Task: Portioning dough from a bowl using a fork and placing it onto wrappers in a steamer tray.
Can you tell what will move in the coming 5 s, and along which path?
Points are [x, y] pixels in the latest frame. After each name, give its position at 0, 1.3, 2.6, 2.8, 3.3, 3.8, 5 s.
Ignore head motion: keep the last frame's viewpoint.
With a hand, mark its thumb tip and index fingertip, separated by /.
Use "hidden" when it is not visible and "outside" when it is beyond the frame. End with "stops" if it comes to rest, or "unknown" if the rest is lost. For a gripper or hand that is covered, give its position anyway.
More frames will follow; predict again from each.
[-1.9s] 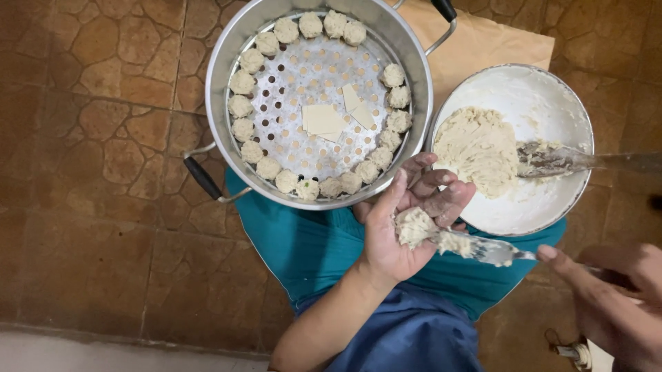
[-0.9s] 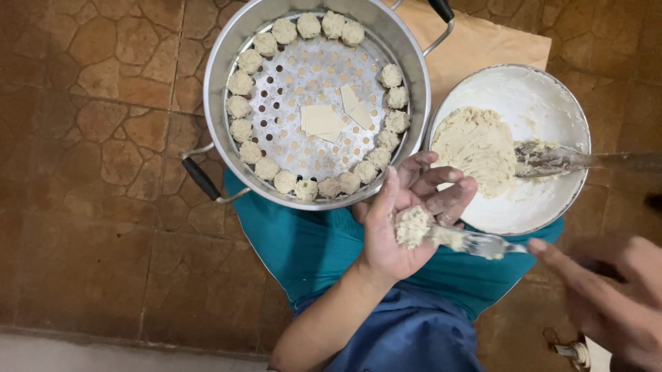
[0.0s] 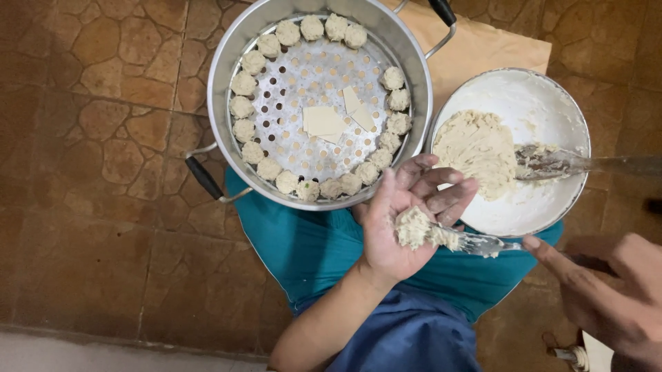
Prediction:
metal fork: [509, 246] [511, 241] [512, 238] [507, 246] [503, 239] [545, 198] [521, 184]
dough dumpling: [413, 227] [414, 227] [417, 226] [411, 221] [415, 226] [410, 210] [400, 204]
left hand: [386, 168]/[430, 159] [407, 187]/[436, 163] [423, 189]/[436, 164] [392, 173]/[418, 153] [416, 178]/[442, 156] [393, 161]/[423, 149] [389, 163]/[407, 144]
right hand: [569, 269]/[532, 239] [570, 265]/[537, 240] [571, 266]/[540, 235] [568, 271]/[530, 243] [555, 264]/[526, 236] [581, 218]/[579, 218] [548, 197]/[533, 184]

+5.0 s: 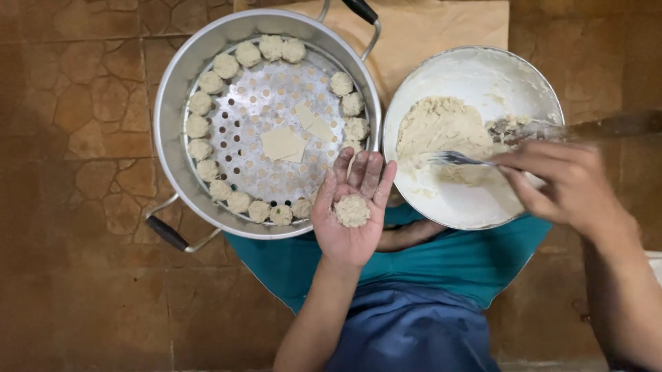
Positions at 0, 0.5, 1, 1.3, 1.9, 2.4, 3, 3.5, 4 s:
metal fork: [486, 162] [454, 215] [468, 210] [465, 207] [485, 227] [462, 238] [471, 244] [480, 230] [469, 234]
dough dumpling: [352, 211] [379, 218] [381, 225] [378, 229] [364, 234] [368, 235] [372, 232] [365, 233] [366, 230]
left hand: [333, 173]/[347, 152] [364, 176]/[385, 156] [376, 191]/[385, 163] [376, 194]/[386, 167] [346, 192]/[366, 172] [348, 192]/[371, 173] [349, 190]/[370, 168] [341, 189]/[364, 172] [342, 186]/[366, 171]
right hand: [515, 171]/[498, 161] [513, 223]/[467, 212] [533, 215]/[489, 204] [540, 221]/[484, 200] [552, 232]/[507, 217] [518, 270]/[475, 235] [535, 271]/[482, 235] [551, 248]/[493, 222] [532, 267]/[483, 227]

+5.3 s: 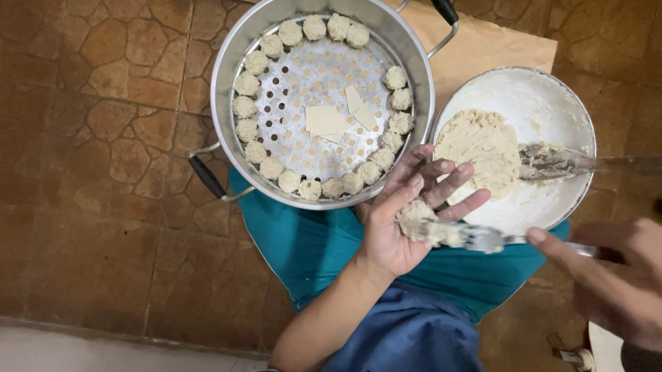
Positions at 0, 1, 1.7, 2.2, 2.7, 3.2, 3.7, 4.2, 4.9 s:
metal fork: [514, 239] [506, 225] [505, 233] [526, 242] [520, 232] [486, 254] [503, 253] [520, 254] [510, 239]
left hand: [419, 181]/[427, 150] [416, 175]/[437, 146] [411, 176]/[430, 152] [397, 169]/[427, 150] [412, 168]/[425, 147] [392, 168]/[405, 146] [391, 172]/[402, 148] [396, 181]/[415, 151] [416, 169]/[447, 150]
right hand: [577, 274]/[531, 233] [570, 255]/[521, 215] [579, 263]/[526, 230] [589, 255]/[555, 238] [593, 266]/[539, 221] [542, 287]/[508, 265] [555, 285]/[527, 255] [585, 292]/[546, 254] [574, 273]/[533, 230]

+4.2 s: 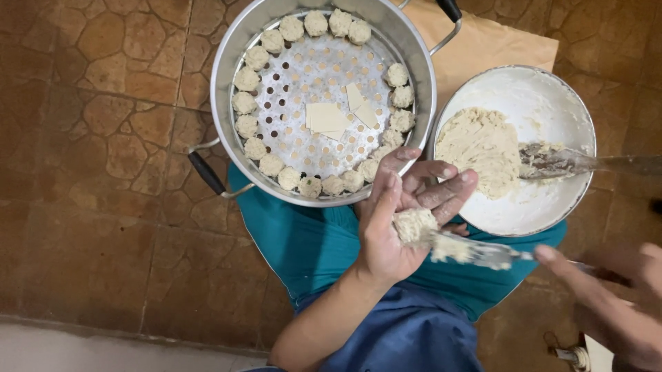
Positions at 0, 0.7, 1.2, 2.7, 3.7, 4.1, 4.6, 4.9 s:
metal fork: [519, 255] [509, 240] [520, 240] [501, 233] [507, 234] [513, 229] [521, 239] [513, 232]
left hand: [396, 182]/[415, 152] [416, 170]/[447, 151] [423, 181]/[437, 151] [426, 183]/[434, 150] [397, 176]/[427, 151] [429, 186]/[442, 151] [407, 171]/[431, 151] [408, 161]/[448, 150]
right hand: [584, 293]/[545, 255] [573, 274]/[533, 231] [582, 251]/[545, 235] [557, 268]/[521, 229] [577, 276]/[532, 232] [578, 251]/[536, 227] [589, 258]/[547, 238] [577, 264]/[528, 220]

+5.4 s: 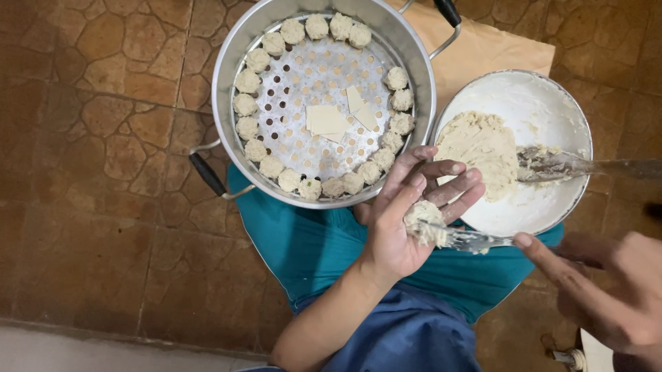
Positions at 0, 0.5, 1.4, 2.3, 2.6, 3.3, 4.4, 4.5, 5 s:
metal fork: [501, 241] [488, 243] [508, 231] [499, 244] [491, 255] [508, 242] [512, 242] [506, 241] [526, 242]
dough dumpling: [423, 220] [421, 227] [423, 224] [420, 221] [418, 222] stops
left hand: [420, 180]/[431, 150] [423, 178]/[443, 149] [426, 186]/[437, 152] [414, 174]/[430, 151] [409, 171]/[425, 150] [395, 169]/[416, 152] [391, 173]/[435, 150] [407, 172]/[431, 149] [406, 173]/[426, 154]
right hand: [557, 263]/[526, 240] [543, 268]/[516, 245] [554, 260]/[543, 224] [547, 283]/[511, 236] [544, 276]/[516, 262] [574, 276]/[530, 242] [573, 278]/[543, 246] [562, 260]/[533, 239] [579, 272]/[540, 233]

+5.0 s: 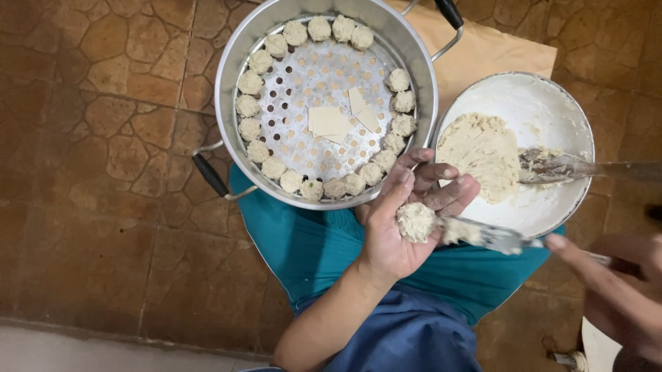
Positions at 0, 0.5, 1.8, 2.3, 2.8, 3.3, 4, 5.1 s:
metal fork: [528, 242] [528, 243] [520, 233] [525, 232] [518, 227] [517, 237] [524, 238] [509, 243]
left hand: [407, 173]/[427, 154] [419, 177]/[442, 158] [423, 184]/[428, 147] [421, 181]/[427, 146] [386, 183]/[437, 142] [410, 185]/[417, 143] [406, 180]/[422, 149] [388, 175]/[418, 150]
right hand: [582, 273]/[542, 234] [574, 296]/[539, 255] [577, 253]/[546, 225] [562, 256]/[555, 226] [587, 254]/[546, 223] [584, 266]/[542, 234] [579, 265]/[550, 228] [576, 275]/[528, 241]

